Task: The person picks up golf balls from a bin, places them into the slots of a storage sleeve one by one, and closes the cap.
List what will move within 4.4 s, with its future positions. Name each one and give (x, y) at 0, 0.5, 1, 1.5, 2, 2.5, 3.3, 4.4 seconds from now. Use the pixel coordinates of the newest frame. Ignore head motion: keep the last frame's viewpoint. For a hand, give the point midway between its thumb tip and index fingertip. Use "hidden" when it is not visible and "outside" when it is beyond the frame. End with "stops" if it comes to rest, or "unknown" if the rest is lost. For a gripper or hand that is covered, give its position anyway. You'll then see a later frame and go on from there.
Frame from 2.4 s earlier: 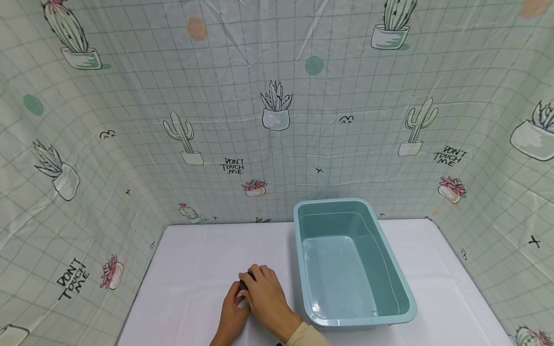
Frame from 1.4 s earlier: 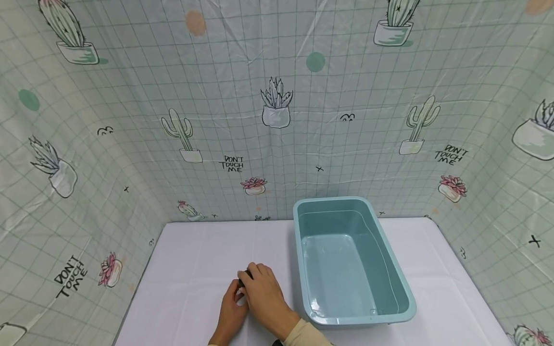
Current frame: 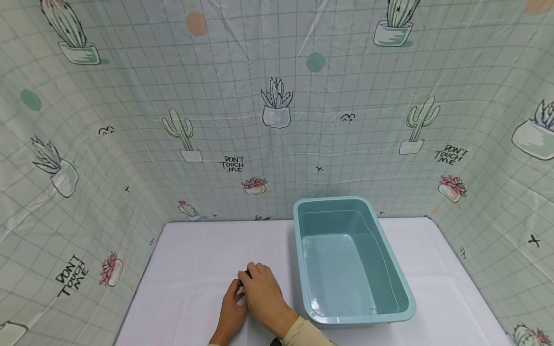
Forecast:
right hand: (243, 278) (244, 278) (245, 277) (246, 279) (247, 280) (247, 281) (247, 279) (293, 269)

